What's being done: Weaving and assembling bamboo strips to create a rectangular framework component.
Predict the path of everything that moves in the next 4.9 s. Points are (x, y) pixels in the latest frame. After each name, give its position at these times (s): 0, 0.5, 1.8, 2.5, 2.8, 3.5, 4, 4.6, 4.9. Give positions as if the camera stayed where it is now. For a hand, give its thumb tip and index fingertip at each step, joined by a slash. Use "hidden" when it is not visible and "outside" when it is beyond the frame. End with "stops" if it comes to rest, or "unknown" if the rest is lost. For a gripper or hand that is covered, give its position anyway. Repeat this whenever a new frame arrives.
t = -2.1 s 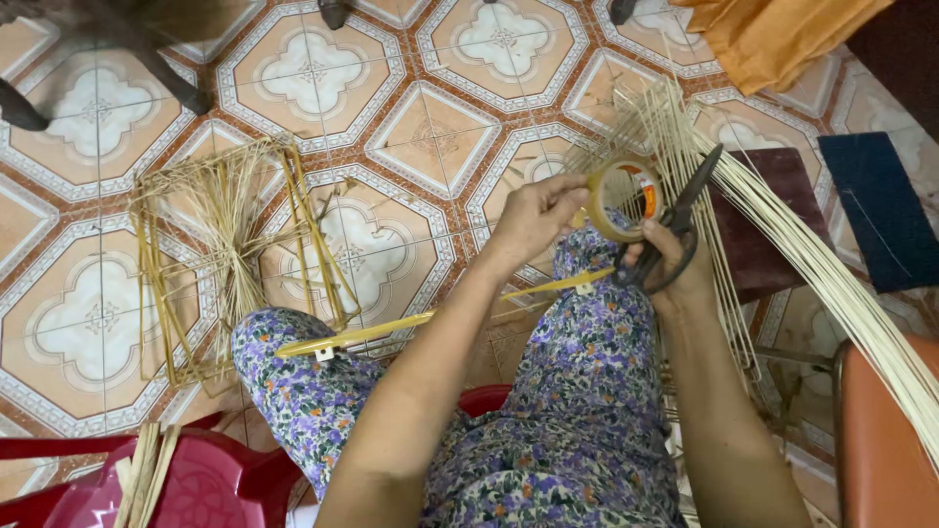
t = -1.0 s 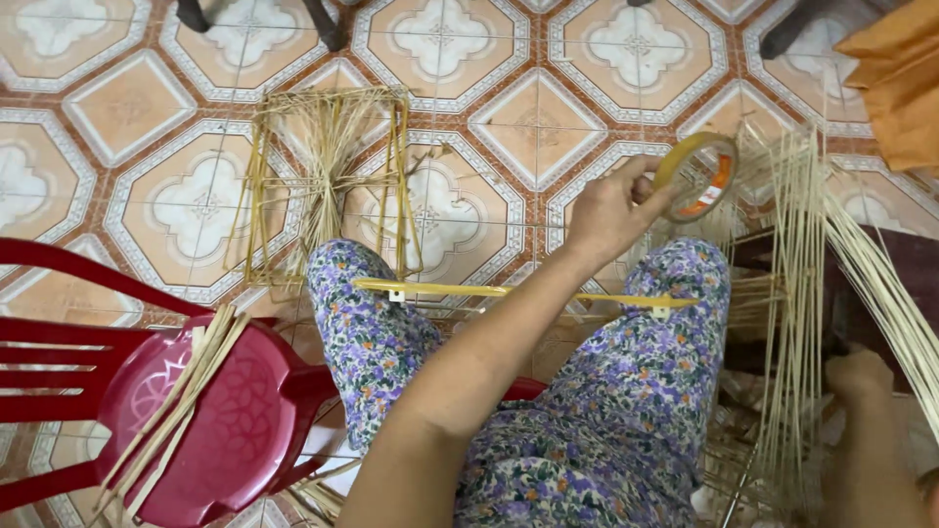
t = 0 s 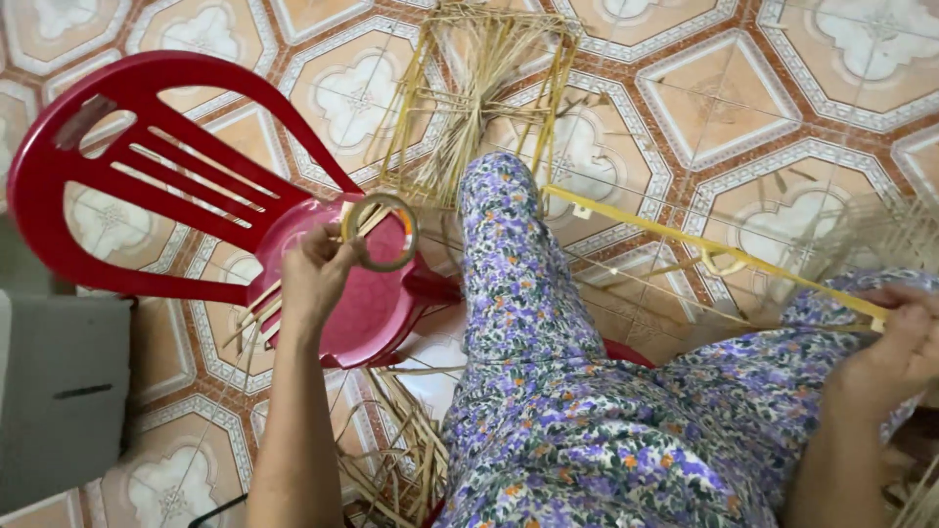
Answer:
roll of clear yellowish tape: (380, 233) (370, 301) (380, 306) stops
yellow rectangular wire frame: (704, 258) (694, 251) (674, 95) (689, 267) (686, 286) (712, 268) (712, 252) (716, 253) (723, 257)
left hand: (356, 239)/(357, 233) (362, 311)/(344, 306) outside (684, 270)/(647, 253) (663, 283)/(641, 275) (705, 264)/(686, 259) (615, 203)/(627, 169) (356, 237)/(348, 231) (327, 224)/(324, 230)
right hand: (909, 319)/(881, 308) (898, 296)/(880, 316) (852, 263)/(825, 257) (807, 315)/(810, 294) (819, 323)/(826, 303) (774, 295)/(790, 272) (741, 264)/(740, 258) (742, 267)/(747, 253) (755, 277)/(768, 241)

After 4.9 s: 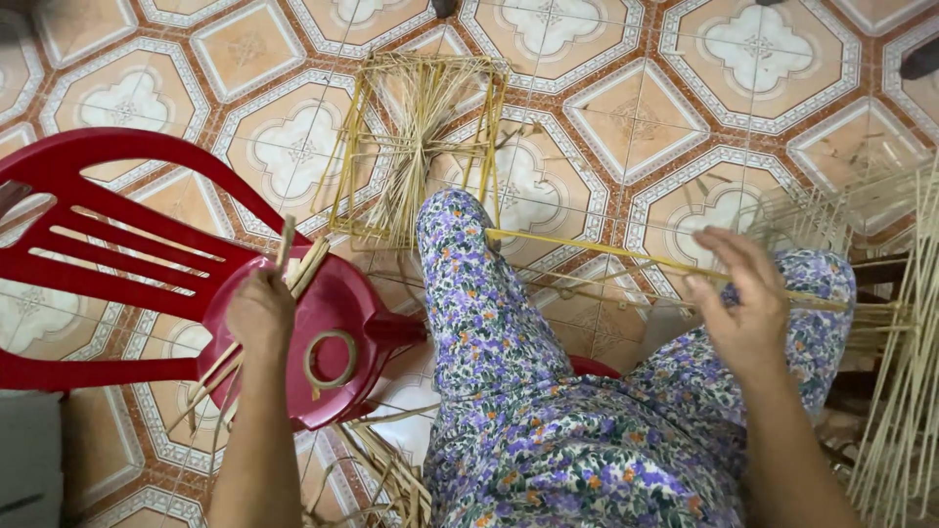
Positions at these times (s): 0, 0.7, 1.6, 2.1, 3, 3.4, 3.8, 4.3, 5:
yellow rectangular wire frame: (657, 267) (657, 267) (667, 271) (668, 268) (665, 265) (680, 275) (680, 271) (678, 274) (686, 279)
wide flat pale fiber strip: (264, 301) (627, 326) (624, 304) (589, 323) (574, 116) (523, 255) (546, 285) (569, 105) (563, 170)
left hand: (273, 276)/(271, 281) (496, 228)/(493, 208) (490, 230)/(496, 224) (477, 251)/(487, 235) (508, 235)/(505, 218) (512, 239)/(512, 231) (512, 238)/(515, 223) (523, 214)/(522, 239) (523, 228)/(530, 240)
right hand: (683, 282)/(689, 247) (884, 331)/(831, 321) (584, 287)/(578, 282) (548, 317)/(543, 302) (654, 99)/(593, 126) (529, 267)/(530, 264) (538, 254)/(523, 281) (673, 122)/(625, 132) (555, 170)/(551, 175)

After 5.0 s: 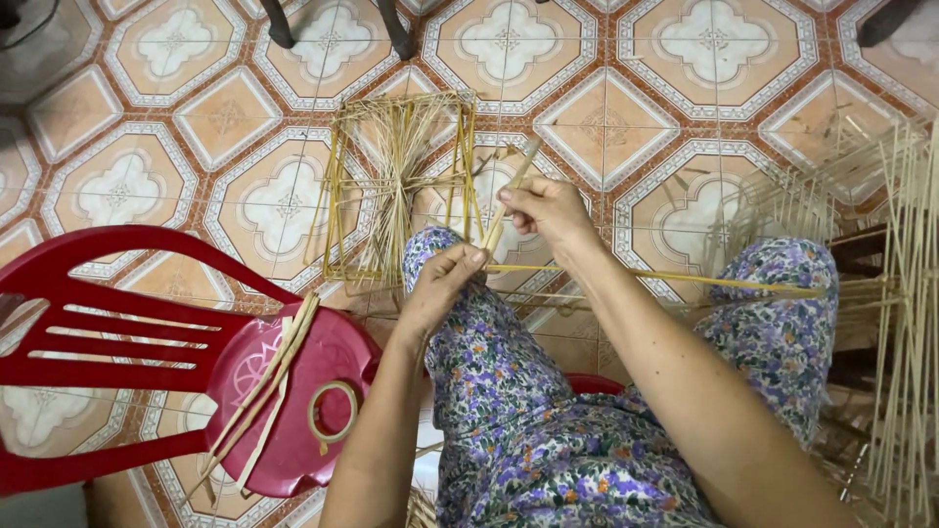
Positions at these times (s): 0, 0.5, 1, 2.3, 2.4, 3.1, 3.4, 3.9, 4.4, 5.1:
yellow rectangular wire frame: (646, 279) (597, 282) (619, 281) (641, 275) stops
wide flat pale fiber strip: (514, 191) (512, 229) (505, 230) (513, 214) (513, 214) (513, 214) (513, 214) (513, 214) (508, 209) (499, 199)
long thin bamboo strip: hidden hidden hidden hidden outside (610, 292) (626, 399) (611, 377) (625, 285) (814, 121)
left hand: (482, 254)/(492, 265) (476, 256)/(479, 276) (473, 254)/(482, 263) (488, 237)/(471, 215) (500, 227)/(497, 210) (463, 174)/(505, 153) (557, 226)/(582, 211) (551, 231)/(578, 234) (442, 199)/(473, 195) (512, 214)/(521, 207)
right hand: (503, 194)/(500, 200) (742, 203)/(735, 190) outside unknown

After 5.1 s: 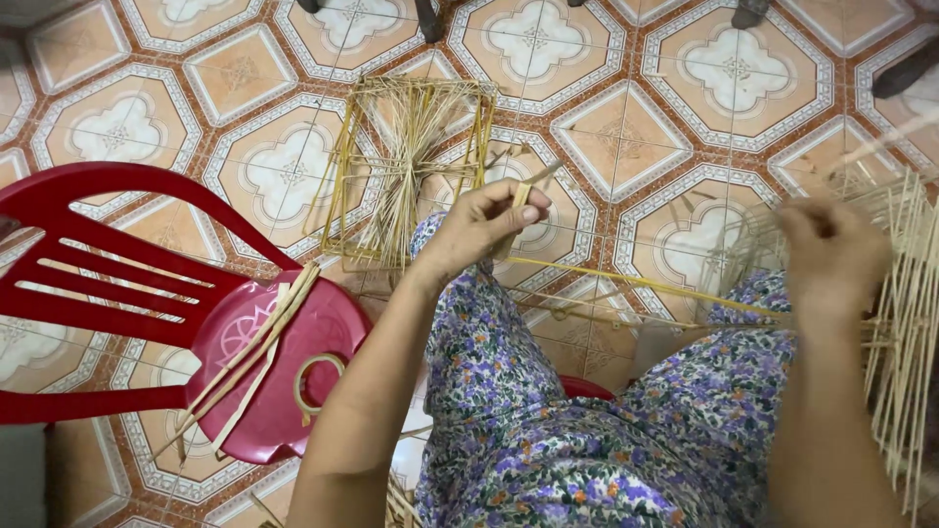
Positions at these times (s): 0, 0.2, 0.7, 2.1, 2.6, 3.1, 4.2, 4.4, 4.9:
yellow rectangular wire frame: (646, 287) (646, 287) (646, 287) (665, 284) (668, 289) (668, 283) (670, 293) stops
wide flat pale fiber strip: (522, 195) (571, 166) (599, 139) (542, 296) (608, 211) (591, 194) (601, 166) (583, 213) (544, 312)
long thin bamboo strip: (851, 158) (661, 193) hidden (400, 248) (405, 238) (402, 229) (404, 241) (403, 231) (502, 259)
left hand: (537, 211)/(546, 205) (559, 216)/(565, 210) (587, 198)/(601, 181) (511, 257)/(515, 247) (525, 257)/(518, 246) (523, 247)/(509, 247) (532, 243)/(523, 248) (538, 253)/(524, 254) (568, 251)/(559, 254)
right hand: (793, 217)/(800, 210) (657, 221)/(663, 216) (522, 261)/(524, 251) (540, 292)/(528, 299) (625, 194)/(572, 195) (931, 204)/(835, 177) (608, 262)/(602, 259) (546, 313)/(560, 267) (542, 301)/(530, 307)

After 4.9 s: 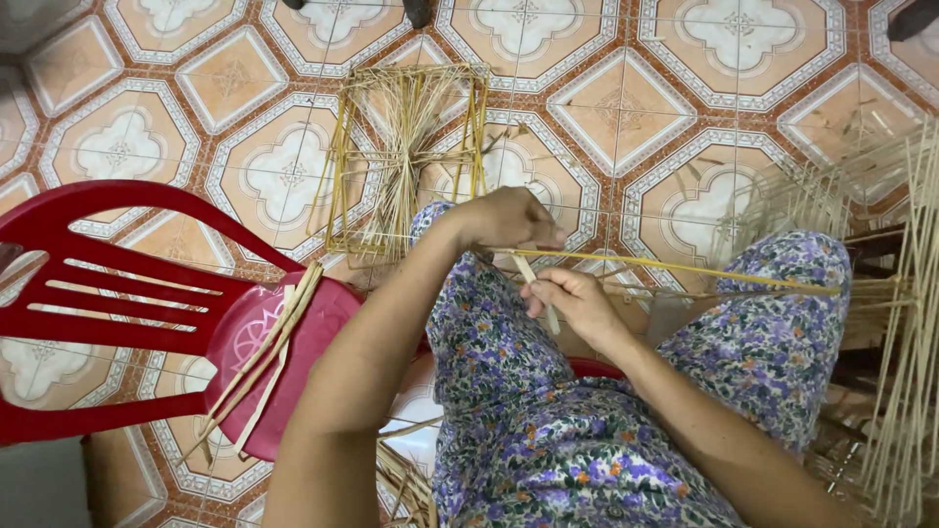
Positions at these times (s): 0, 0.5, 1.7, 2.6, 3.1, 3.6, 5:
wide flat pale fiber strip: (541, 298) (549, 300) hidden (605, 204) (628, 146) (583, 177) (558, 230)
long thin bamboo strip: (491, 248) (514, 172) (494, 167) (387, 234) (364, 201) (387, 242) hidden
left hand: (558, 234)/(549, 237) (512, 200)/(503, 199) (525, 243)/(513, 214) (496, 233)/(527, 231) (490, 225)/(530, 199) (542, 238)/(540, 243) (536, 237)/(535, 245)
right hand: (536, 286)/(525, 293) (545, 294)/(534, 304) (532, 278)/(539, 239) (599, 170)/(570, 182) (644, 140)/(609, 143) (659, 167)/(619, 166) outside

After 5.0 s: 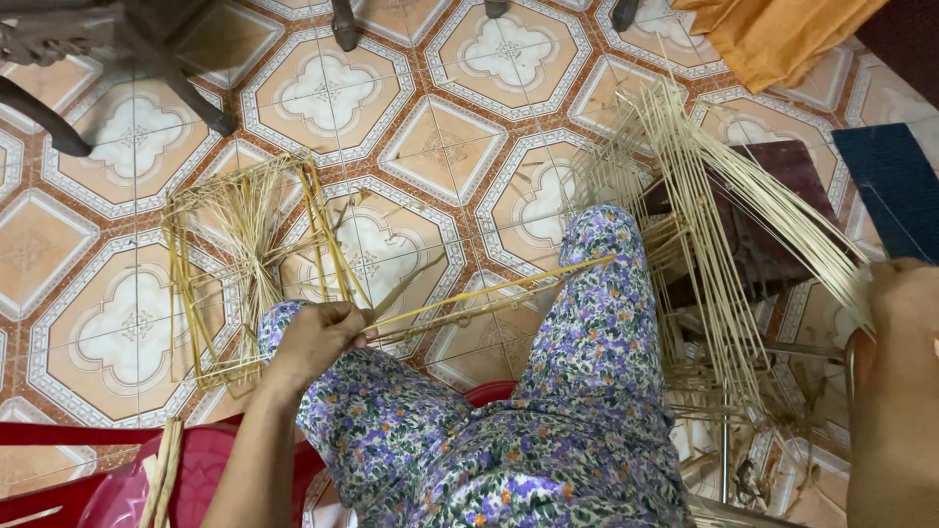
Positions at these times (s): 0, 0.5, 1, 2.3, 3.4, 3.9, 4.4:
yellow rectangular wire frame: (490, 295) (483, 291) (477, 309) (477, 309) (477, 309) (477, 309) (485, 317)
wide flat pale fiber strip: (406, 283) (402, 285) (412, 281) (412, 281) (412, 281) (412, 281) (417, 356)
long thin bamboo strip: (822, 267) hidden hidden (446, 356) (465, 323) hidden hidden
left hand: (365, 313)/(371, 318) (359, 310)/(363, 315) (379, 282)/(375, 275) (353, 279)/(384, 257) (237, 273)/(290, 279) (365, 329)/(367, 309) (359, 374)/(360, 342)

